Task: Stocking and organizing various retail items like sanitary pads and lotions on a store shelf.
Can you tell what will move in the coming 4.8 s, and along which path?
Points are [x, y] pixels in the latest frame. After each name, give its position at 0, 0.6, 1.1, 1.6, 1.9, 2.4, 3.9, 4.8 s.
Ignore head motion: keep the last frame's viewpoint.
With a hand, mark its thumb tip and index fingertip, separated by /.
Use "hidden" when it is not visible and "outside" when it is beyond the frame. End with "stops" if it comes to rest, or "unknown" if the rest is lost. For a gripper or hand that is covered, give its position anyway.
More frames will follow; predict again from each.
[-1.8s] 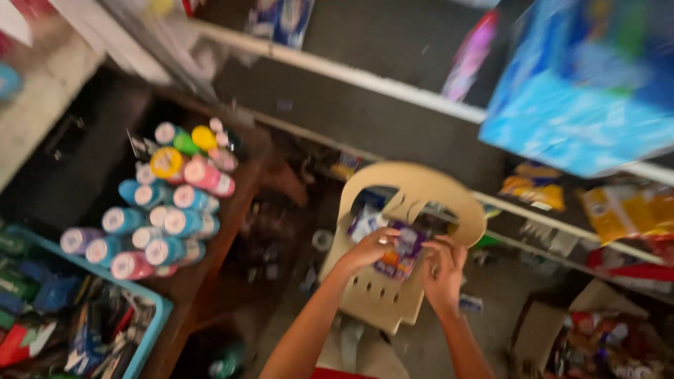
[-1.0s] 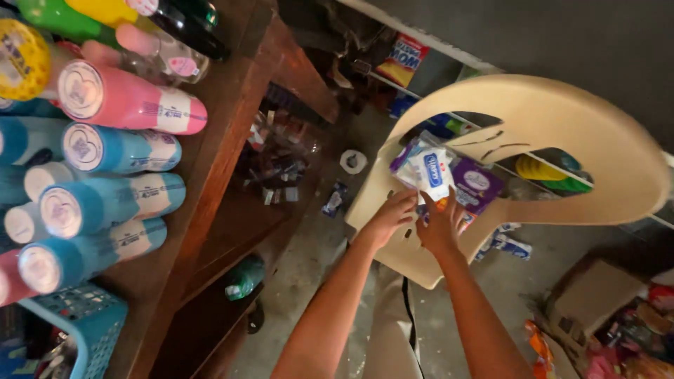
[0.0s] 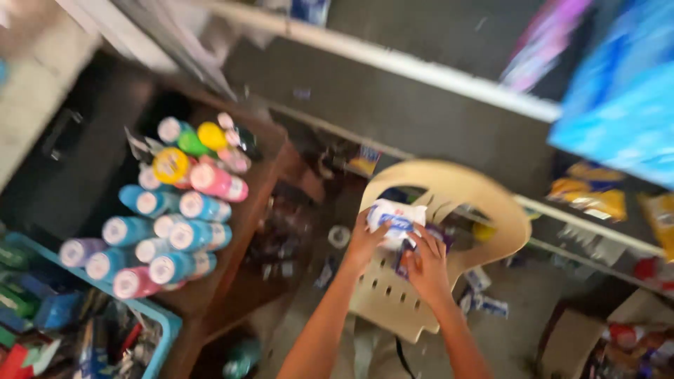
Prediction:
white Happy cotton pack: [396, 223] [409, 256] [449, 236] hidden hidden hidden hidden hidden
blue Modess pad pack: [627, 89] [627, 89] [627, 89] [627, 89] [627, 89] [627, 89] outside outside
left hand: [389, 223]/[377, 209] [386, 236]/[384, 215] [414, 200]/[416, 183] unknown
right hand: [410, 259]/[411, 232] [435, 239]/[436, 229] [458, 229]/[471, 209] unknown

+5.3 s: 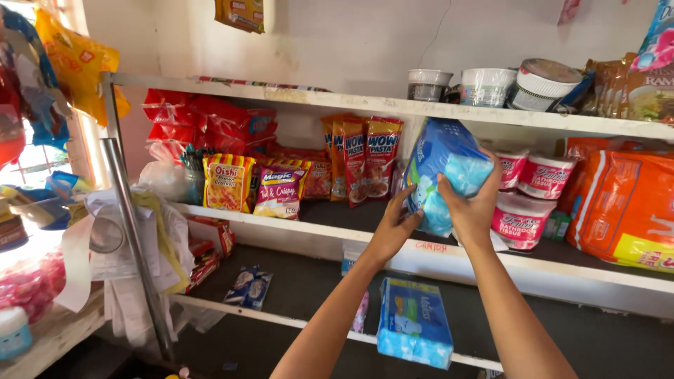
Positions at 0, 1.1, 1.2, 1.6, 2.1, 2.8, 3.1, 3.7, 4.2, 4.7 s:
blue Modess pad pack: [447, 176] [439, 182] [430, 185] [415, 172] [429, 161] [431, 157] [426, 164] stops
blue Modess pad pack: [415, 321] [415, 321] [415, 321] [415, 321] [415, 321] [415, 321] [415, 321] [415, 321] [393, 287] [412, 279]
left hand: [421, 214]/[414, 187] [401, 212]/[380, 194] [396, 196]/[370, 184] [373, 161]/[367, 152] [410, 206]/[412, 173] [406, 212]/[411, 178] [414, 241]/[418, 205] [378, 341]/[388, 307] [361, 308]/[376, 313] [380, 302]/[374, 272]
right hand: [441, 177]/[483, 148] [458, 199]/[501, 185] [477, 190]/[510, 184] [448, 189]/[459, 180] [447, 182]/[482, 161] [423, 212]/[431, 172] [425, 230]/[421, 197] [398, 343]/[391, 296] [405, 341]/[397, 307] [426, 355]/[405, 313]

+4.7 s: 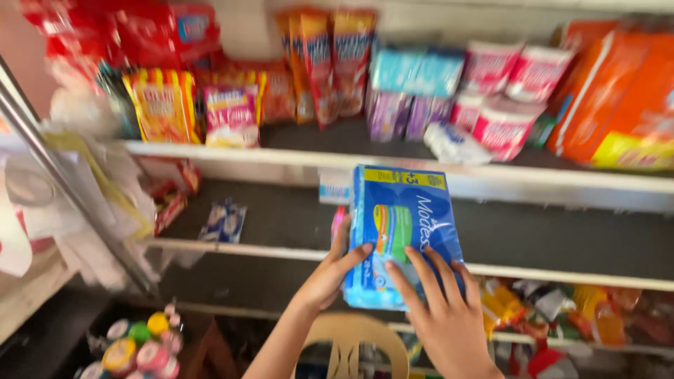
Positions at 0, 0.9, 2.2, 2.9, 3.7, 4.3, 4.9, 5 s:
blue Modess pad pack: [403, 237] [432, 53] [443, 49] stops
purple Sisters promo pad pack: [347, 371] [347, 371] [347, 371] [347, 371] [347, 371] [347, 371] [323, 343] [318, 343]
left hand: [366, 248]/[358, 214] [410, 85]/[388, 51] [403, 146]/[401, 100] [332, 319]/[333, 298] outside [339, 369]/[342, 366] [315, 370]/outside [322, 374]/[321, 377]
right hand: [416, 297]/[394, 259] [449, 107]/[438, 46] [412, 132]/[418, 77] [342, 314]/[329, 292] outside [365, 369]/[362, 363] outside/[332, 376] outside

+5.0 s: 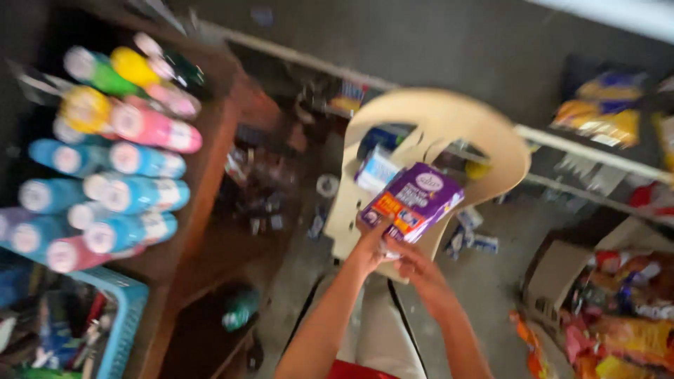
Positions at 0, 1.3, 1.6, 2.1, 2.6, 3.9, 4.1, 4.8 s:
purple Sisters promo pad pack: [412, 203] outside outside outside stops
Happy cotton buds packet: [377, 172] [377, 172] [377, 172] [377, 172] [377, 172] [382, 171] [390, 186] [499, 244]
left hand: [390, 218]/[383, 213] [604, 167]/[573, 71] [559, 177]/[543, 107] [413, 226]/[412, 210] [385, 204]/[387, 198] [381, 192]/[375, 190] [381, 205]/[374, 201] [455, 223]/[456, 205]
right hand: [400, 268]/[391, 245] outside outside [480, 236]/[486, 214] [409, 231]/[404, 215] [402, 200]/[403, 190] [407, 205]/[409, 198] [488, 231]/[488, 213]

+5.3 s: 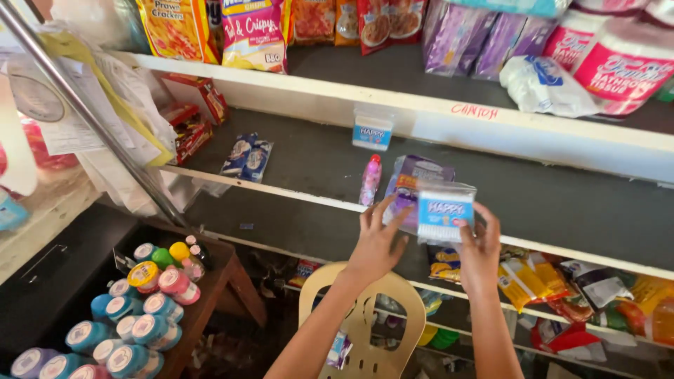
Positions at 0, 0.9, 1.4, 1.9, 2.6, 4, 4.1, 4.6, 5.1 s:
Happy cotton buds packet: [445, 213] [455, 209] [441, 257] [428, 271] [465, 211] [455, 213] [457, 215] [462, 208] [462, 208]
left hand: [403, 240]/[411, 208] [400, 234]/[405, 205] [390, 232]/[402, 209] [385, 231]/[390, 220] [429, 242]/[438, 224] [435, 260]/[436, 219] [432, 271]/[434, 229] [354, 372]/[345, 337] [328, 346]/[329, 341]
right hand: [462, 222]/[477, 204] [466, 224]/[474, 208] [445, 225]/[443, 209] [426, 244]/[426, 219] [487, 219]/[488, 202] [461, 235]/[464, 215] [462, 232]/[476, 208] [379, 335]/[374, 319] [366, 368]/[359, 360]

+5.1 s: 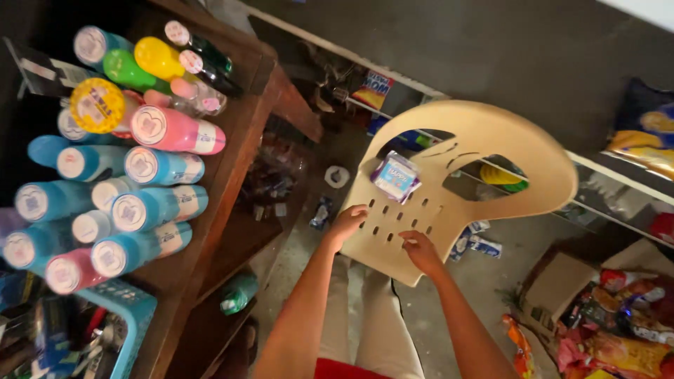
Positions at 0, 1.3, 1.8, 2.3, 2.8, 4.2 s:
Happy cotton buds packet: [395, 176] [380, 164] [416, 209] [634, 266] outside hidden
left hand: [369, 214]/[370, 206] [375, 185]/[369, 182] [393, 215]/[388, 191] [520, 236]/[515, 196] outside [387, 210]/[380, 191]
right hand: [406, 245]/[400, 234] [397, 195]/[391, 185] [436, 231]/[430, 221] [580, 258]/[616, 219] outside [426, 222]/[425, 207]

